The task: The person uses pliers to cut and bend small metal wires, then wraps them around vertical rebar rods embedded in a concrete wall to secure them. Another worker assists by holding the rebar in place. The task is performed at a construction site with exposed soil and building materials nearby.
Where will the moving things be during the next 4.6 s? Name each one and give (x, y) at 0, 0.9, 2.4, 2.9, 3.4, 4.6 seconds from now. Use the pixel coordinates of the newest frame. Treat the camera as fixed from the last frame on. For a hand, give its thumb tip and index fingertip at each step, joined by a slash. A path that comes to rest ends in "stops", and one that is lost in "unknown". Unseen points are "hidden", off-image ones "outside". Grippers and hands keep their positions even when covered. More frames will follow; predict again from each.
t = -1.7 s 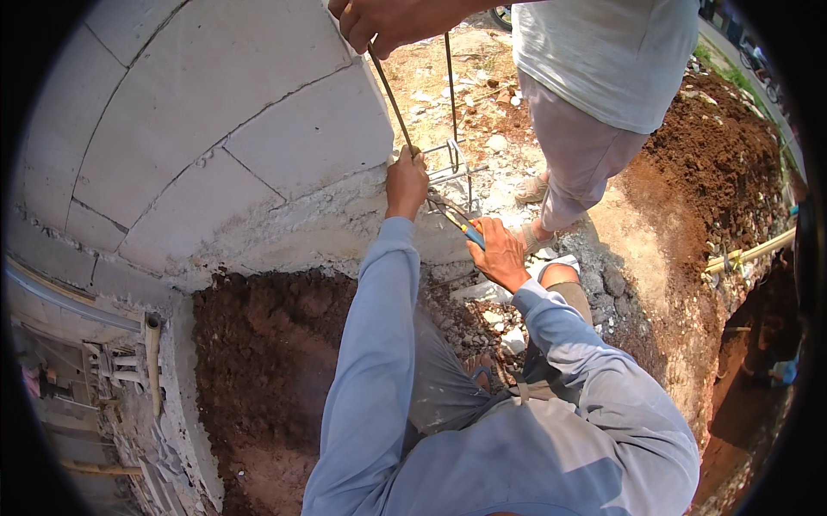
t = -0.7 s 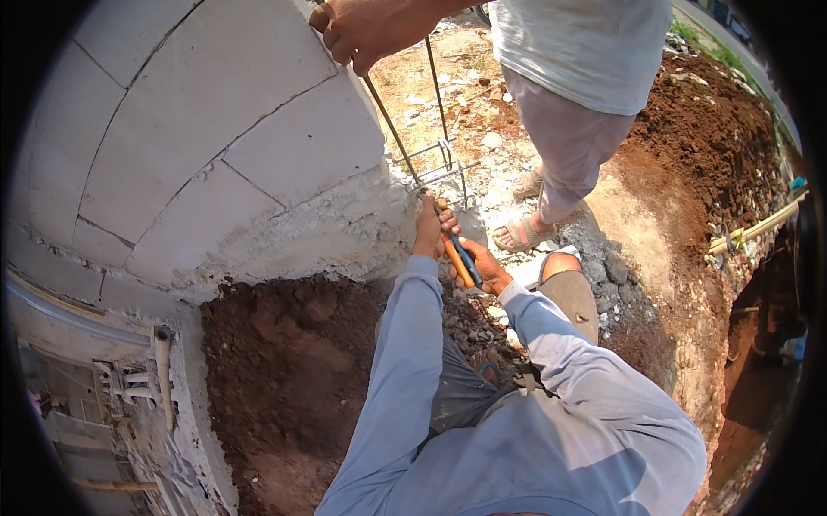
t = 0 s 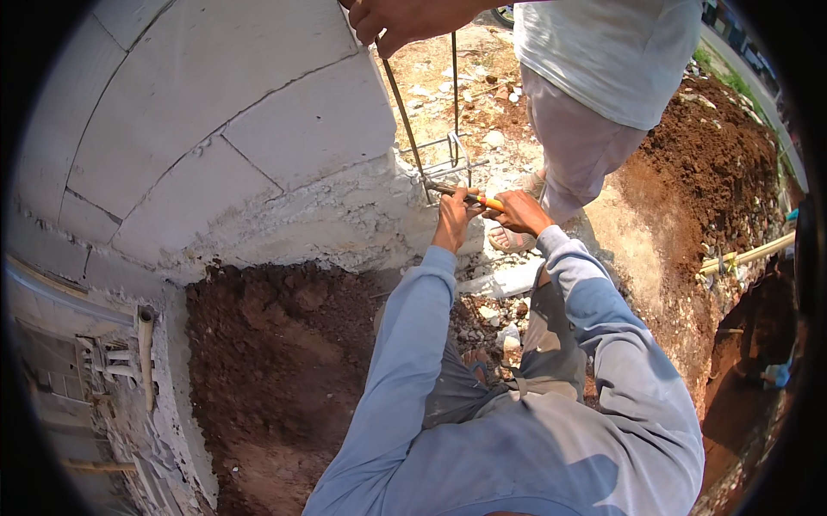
pliers with blue and orange handles: (470, 199) (474, 213) (444, 220) (450, 221) (453, 230) (490, 334)
left hand: (463, 183)/(475, 191) (455, 177)/(456, 192) (454, 192)/(457, 212) (463, 191)/(464, 207) (461, 201)/(459, 211) (467, 262)/(471, 264)
right hand: (488, 215)/(500, 205) (481, 238)/(493, 237) (455, 253)/(462, 250) (456, 255)/(461, 257) (464, 263)/(465, 264) (488, 290)/(491, 271)

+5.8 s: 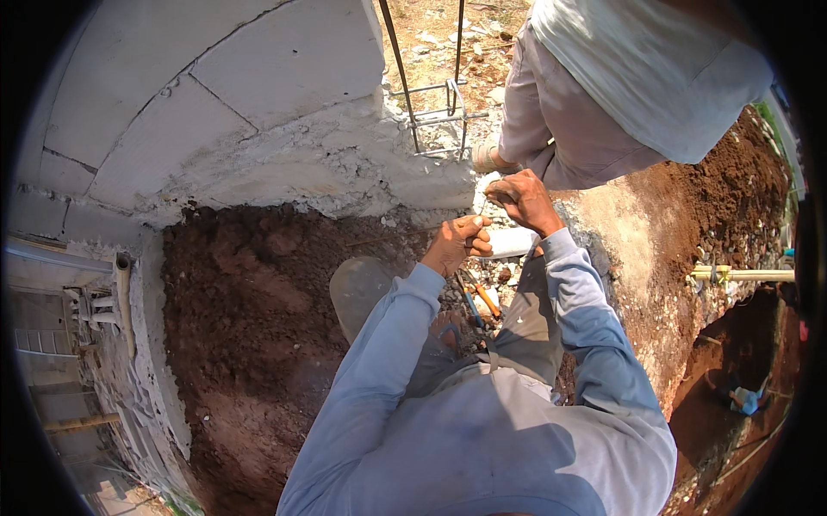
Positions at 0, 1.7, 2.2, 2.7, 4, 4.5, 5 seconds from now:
thin tie wire: (482, 210) (462, 184) (443, 155) (442, 155) (431, 157) (427, 158) (424, 161)
left hand: (479, 216)/(488, 220) (445, 176)/(447, 171) (428, 184)/(429, 183) (434, 184)/(436, 185) (428, 161)/(433, 158) (414, 163)/(427, 158) (432, 169)/(431, 158)
right hand: (495, 192)/(492, 183) (467, 178)/(464, 184) (447, 139)/(442, 142) (445, 146)/(446, 145) (434, 157)/(437, 151) (427, 169)/(432, 162) (428, 162)/(433, 160)

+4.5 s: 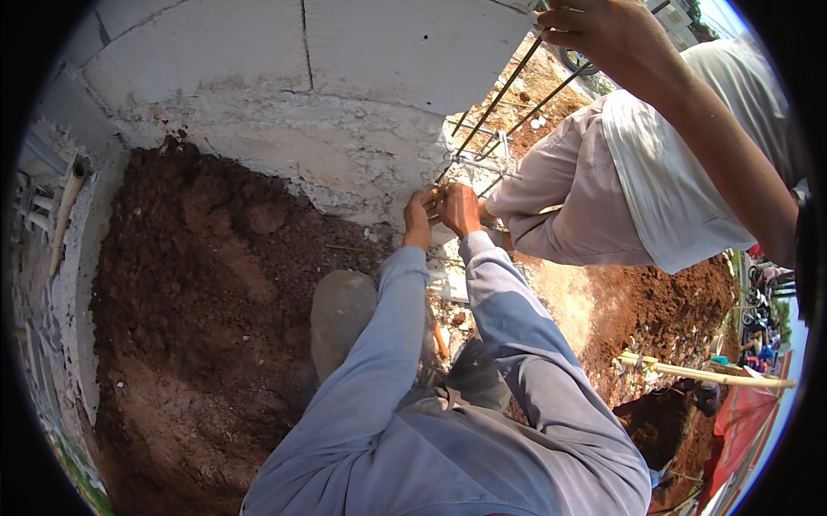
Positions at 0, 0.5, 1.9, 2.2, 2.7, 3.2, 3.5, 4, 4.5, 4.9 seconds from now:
pliers with blue and orange handles: (438, 338) (438, 338) (438, 338) (438, 338) (432, 332) (427, 327) (427, 328) (437, 321) (470, 337) (538, 333)
left hand: (424, 190)/(436, 189) (439, 202)/(440, 191) (370, 170)/(367, 173) (395, 178)/(389, 179) (389, 186)/(381, 186) (427, 213)/(416, 209) (431, 220)/(421, 204) (593, 165)/(579, 109) (590, 163)/(571, 106) (576, 153)/(560, 112)
right hand: (434, 201)/(440, 195) (438, 194)/(442, 193) (425, 197)/(460, 191) (430, 194)/(444, 188) (423, 204)/(419, 216) (412, 316)/(427, 317) (406, 309)/(411, 305) (409, 312)/(413, 312) (440, 305)/(435, 313) (494, 297)/(485, 297)

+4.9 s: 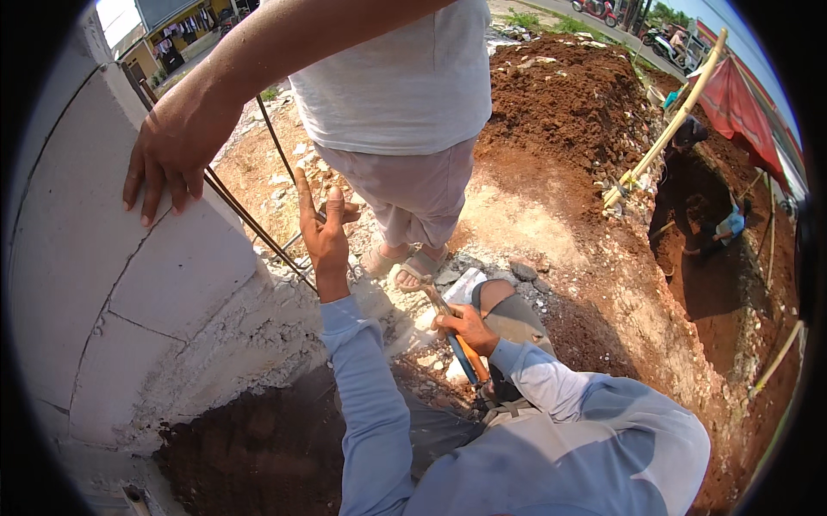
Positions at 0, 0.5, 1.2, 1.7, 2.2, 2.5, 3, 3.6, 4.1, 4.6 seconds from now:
pliers with blue and orange handles: (455, 335) (564, 302) (721, 262) (753, 252) (738, 232) (486, 301) (416, 336) (380, 332) (363, 326) (344, 315)
left hand: (336, 191)/(304, 175) (321, 190)/(317, 174) (317, 202)/(312, 186) (304, 224)/(299, 214) (319, 220)/(321, 214) (399, 259)/(410, 273) (383, 292)/(400, 293) (374, 301)/(378, 307) (361, 297)/(371, 296) (353, 298)/(362, 287)
right hand: (437, 319)/(434, 324) (571, 274)/(555, 286) (746, 250)/(750, 249) (786, 266)/(790, 260) (756, 224)/(773, 227) (473, 280)/(461, 272) (425, 318)/(411, 317) (402, 333)/(381, 318) (386, 317)/(366, 308) (373, 304)/(359, 293)

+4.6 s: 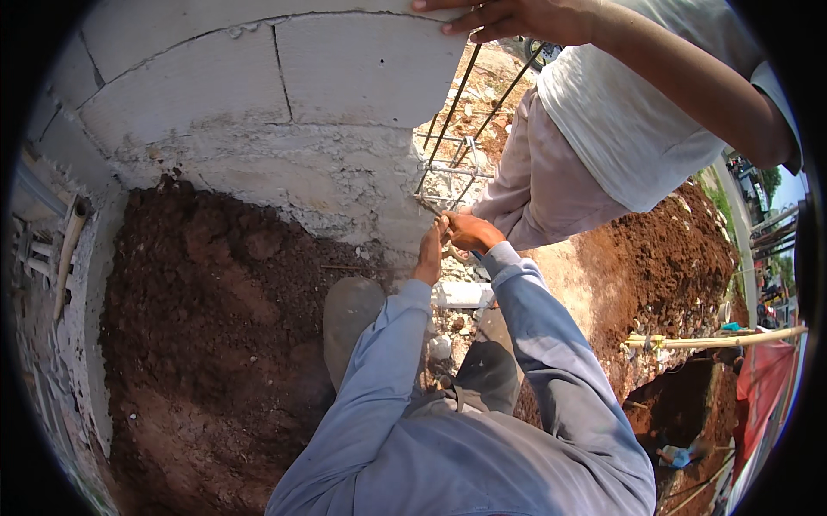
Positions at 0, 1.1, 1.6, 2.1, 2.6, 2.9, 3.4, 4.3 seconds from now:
pliers with blue and orange handles: (443, 223) (455, 235) (452, 243) (455, 247) (439, 223) (427, 250) (429, 241) (435, 252)
left hand: (441, 219)/(448, 219) (458, 223)/(466, 235) (462, 228)/(464, 240) (453, 222)/(458, 232) (443, 213)/(446, 223) (433, 231)/(421, 240) (435, 230)/(430, 245) (439, 223)/(444, 239)
right hand: (449, 238)/(443, 220) (471, 264)/(475, 242) (454, 272)/(458, 268) (464, 280)/(475, 260) (462, 250)/(467, 245) (420, 276)/(422, 277) (427, 284)/(437, 277) (429, 286)/(433, 281)

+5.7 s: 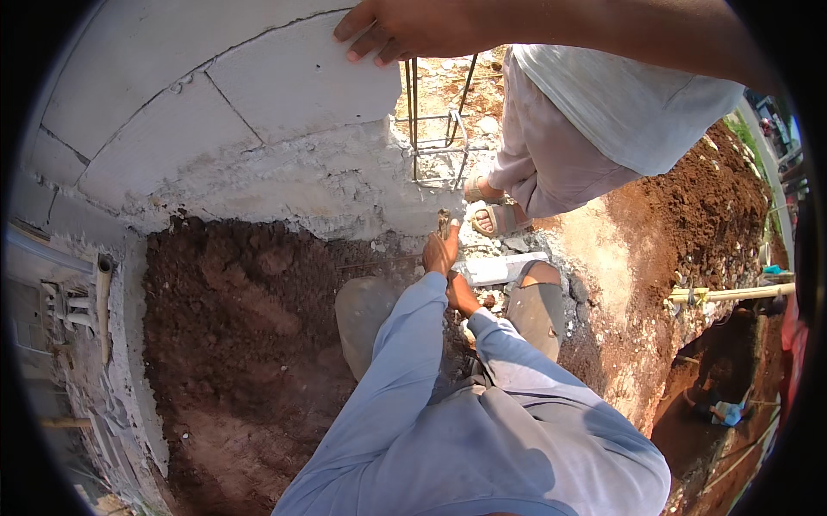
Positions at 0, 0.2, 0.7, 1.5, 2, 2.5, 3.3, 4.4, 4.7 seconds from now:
pliers with blue and orange handles: (446, 241) (447, 264) (452, 286) (461, 323) stops
short rusty metal rod: (381, 262) (381, 262) (381, 262) (381, 262) (381, 262) (381, 262) (381, 263) (348, 256) (474, 51)
left hand: (452, 223)/(437, 237) (439, 230)/(429, 251) (467, 261)/(448, 265) (363, 334)/(336, 318) (390, 316)/(353, 297) (383, 301)/(358, 284) (352, 268)/(347, 263) (302, 268)/(267, 239) (396, 205)/(340, 134)
right hand: (434, 282)/(439, 275) (449, 290)/(441, 290) (452, 295)/(449, 285) (510, 250)/(511, 246) (521, 264)/(531, 268) (508, 265)/(518, 259) (470, 309)/(474, 301) (433, 263)/(433, 251) (505, 181)/(514, 171)

